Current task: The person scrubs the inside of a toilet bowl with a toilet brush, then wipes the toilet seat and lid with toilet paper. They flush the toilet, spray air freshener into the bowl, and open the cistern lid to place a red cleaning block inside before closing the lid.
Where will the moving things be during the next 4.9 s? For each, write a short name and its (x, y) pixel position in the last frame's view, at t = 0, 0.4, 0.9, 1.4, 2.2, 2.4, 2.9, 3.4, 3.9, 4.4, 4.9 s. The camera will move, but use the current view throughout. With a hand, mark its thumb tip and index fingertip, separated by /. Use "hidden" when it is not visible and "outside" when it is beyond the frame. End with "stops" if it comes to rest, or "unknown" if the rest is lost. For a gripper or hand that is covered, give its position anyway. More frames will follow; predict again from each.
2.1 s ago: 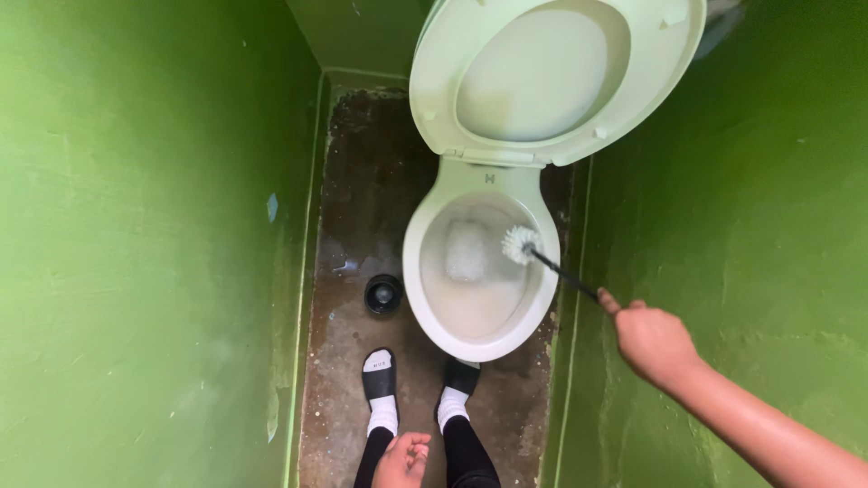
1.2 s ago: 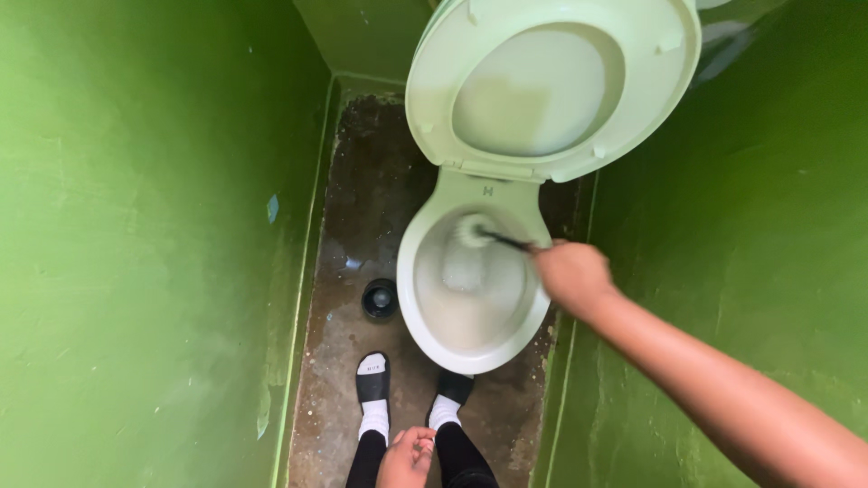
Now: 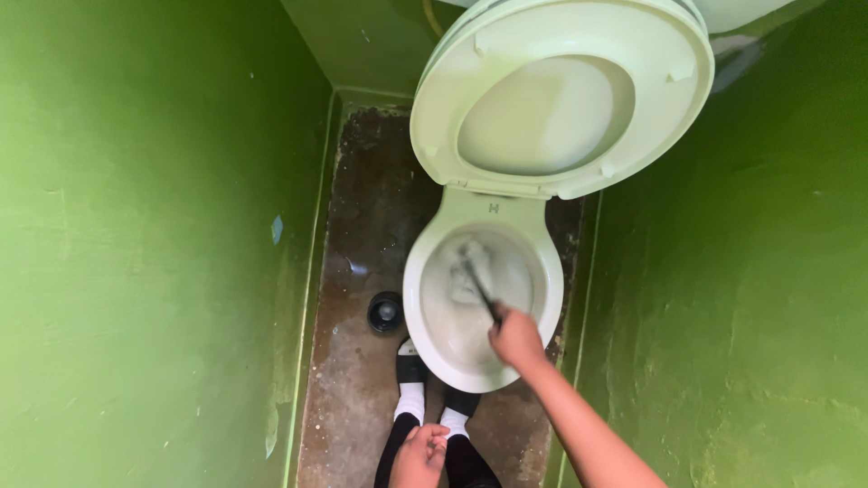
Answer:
toilet brush with black handle and white bristles: (473, 275) (461, 310) (535, 301) (508, 333) (496, 264) (488, 267) (495, 259) (477, 270) (460, 296) (484, 276) (489, 339)
left hand: (442, 444)/(445, 431) (436, 442)/(440, 429) (429, 438)/(432, 427) (424, 436)/(427, 424) (402, 443)/(426, 422) (418, 444)/(435, 427) (432, 446)/(442, 432) (434, 443)/(443, 429) (447, 441)/(454, 429) (443, 442)/(450, 432) (438, 443)/(444, 429)
right hand: (494, 328)/(491, 309) (505, 343)/(497, 335) (595, 388)/(583, 357) (578, 388)/(571, 385) (540, 322)/(538, 301) (509, 293)/(516, 303) (527, 307)/(524, 297) (515, 322)/(514, 311) (506, 334)/(501, 328) (512, 306)/(517, 304) (538, 385)/(542, 387)

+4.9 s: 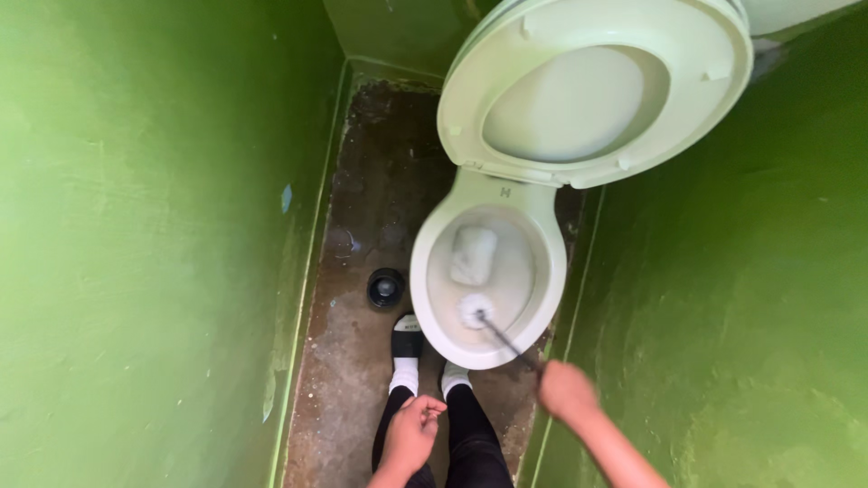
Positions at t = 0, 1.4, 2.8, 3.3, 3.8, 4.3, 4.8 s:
toilet brush with black handle and white bristles: (487, 323) (465, 313) (471, 265) (472, 301) (463, 278) (466, 323) (536, 317)
right hand: (532, 370)/(535, 373) (486, 378)/(491, 358) (507, 295)/(513, 288) (526, 318)/(528, 310) (508, 314)/(510, 304) (516, 368)/(518, 365) (624, 347)/(605, 326)

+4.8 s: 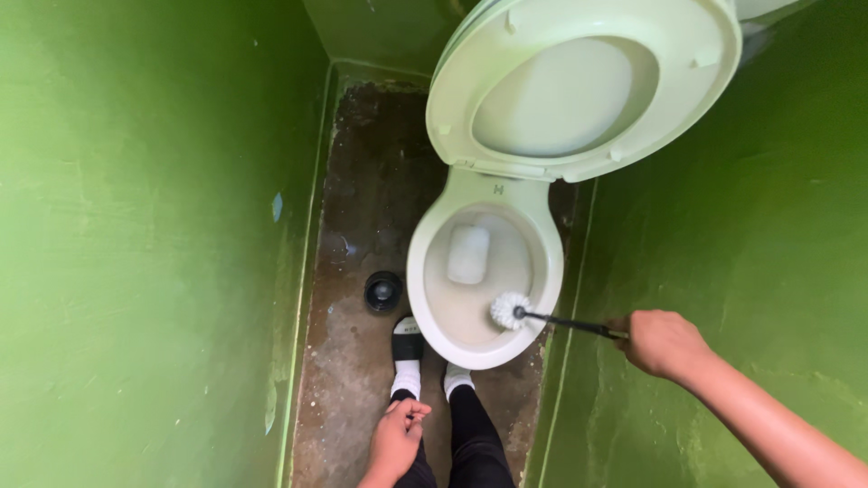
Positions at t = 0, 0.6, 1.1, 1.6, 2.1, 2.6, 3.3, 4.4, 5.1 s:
toilet brush with black handle and white bristles: (532, 316) (544, 295) (509, 248) (452, 303) (472, 249) (479, 241) (466, 333) (487, 302) (476, 320)
left hand: (417, 425)/(424, 410) (411, 423)/(419, 410) (413, 426)/(422, 412) (415, 424)/(424, 415) (413, 427)/(422, 411) (412, 425)/(421, 414) (410, 431)/(419, 418) (405, 452)/(414, 443) outside
right hand: (622, 342)/(601, 322) (640, 333)/(625, 316) (567, 286)/(555, 270) (497, 341)/(497, 338) (542, 277)/(535, 259) (535, 270)/(527, 259) (502, 370)/(499, 358) (484, 402)/(498, 374) (488, 395)/(495, 369)

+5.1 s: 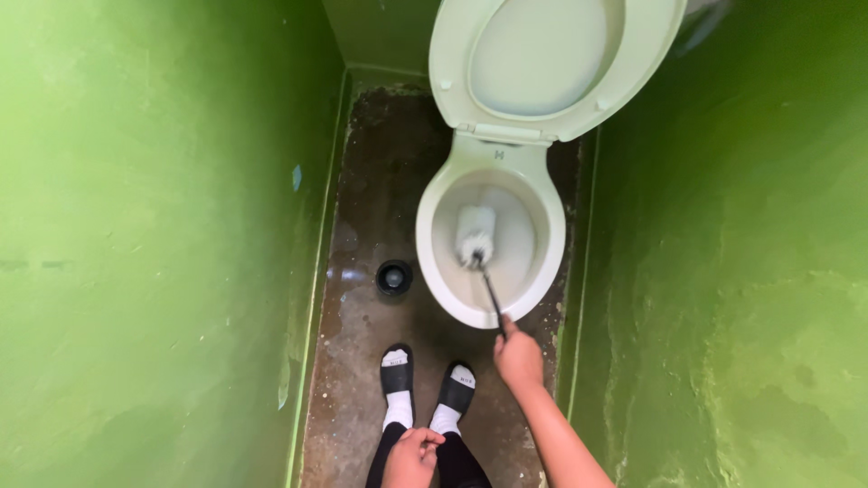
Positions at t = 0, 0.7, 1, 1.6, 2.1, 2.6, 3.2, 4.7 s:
toilet brush with black handle and white bristles: (483, 271) (482, 251) (476, 254) (376, 282) (367, 273) (383, 276) (507, 338) hidden
left hand: (429, 450)/(437, 442) (405, 450)/(416, 439) (404, 446)/(411, 437) (379, 435)/(386, 428) (372, 433)/(382, 424) (372, 436)/(381, 427) (396, 414)/(406, 407) (460, 349)/(461, 347)
right hand: (498, 342)/(503, 318) (502, 334)/(511, 310) (500, 332)/(511, 306) (413, 320)/(412, 315) (396, 301)/(398, 288) (399, 308)/(403, 299) (503, 341)/(510, 342) (584, 173)/(592, 166)

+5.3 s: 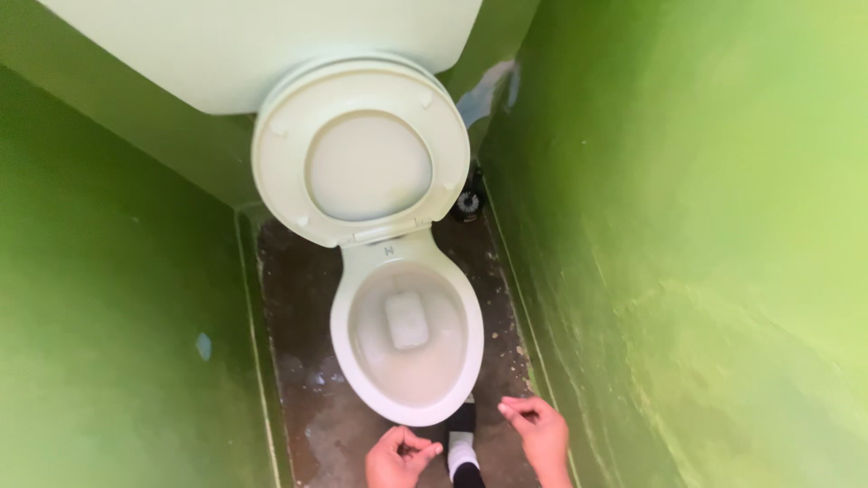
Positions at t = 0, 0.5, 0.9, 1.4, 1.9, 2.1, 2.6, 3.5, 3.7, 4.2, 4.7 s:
left hand: (434, 449)/(423, 451) outside outside outside outside outside outside outside outside outside outside
right hand: (506, 407)/(509, 406) outside outside outside outside outside outside outside outside outside outside

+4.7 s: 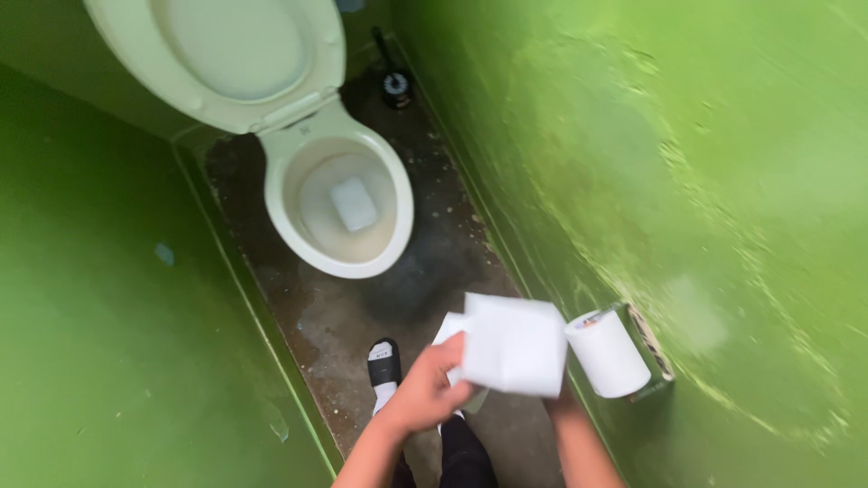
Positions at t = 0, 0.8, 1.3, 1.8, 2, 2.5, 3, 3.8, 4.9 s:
torn length of white toilet paper: (507, 346) (398, 306) (329, 251) (363, 183) (383, 156) (373, 153) (333, 138) (284, 156) (319, 271)
left hand: (471, 386)/(494, 362) (383, 298)/(356, 273) (314, 233)/(319, 248) (322, 222)/(321, 222) (316, 232)/(317, 230) (314, 241)/(318, 236) (309, 248)/(313, 242) (313, 253)/(317, 247) (289, 283)/(290, 278)
right hand: (502, 334)/(497, 322) (435, 268)/(421, 264) (318, 234)/(320, 227) (361, 167)/(370, 152) (383, 145)/(389, 134) (376, 145)/(375, 138) (332, 133)/(329, 126) (285, 155)/(276, 149) (327, 267)/(326, 270)

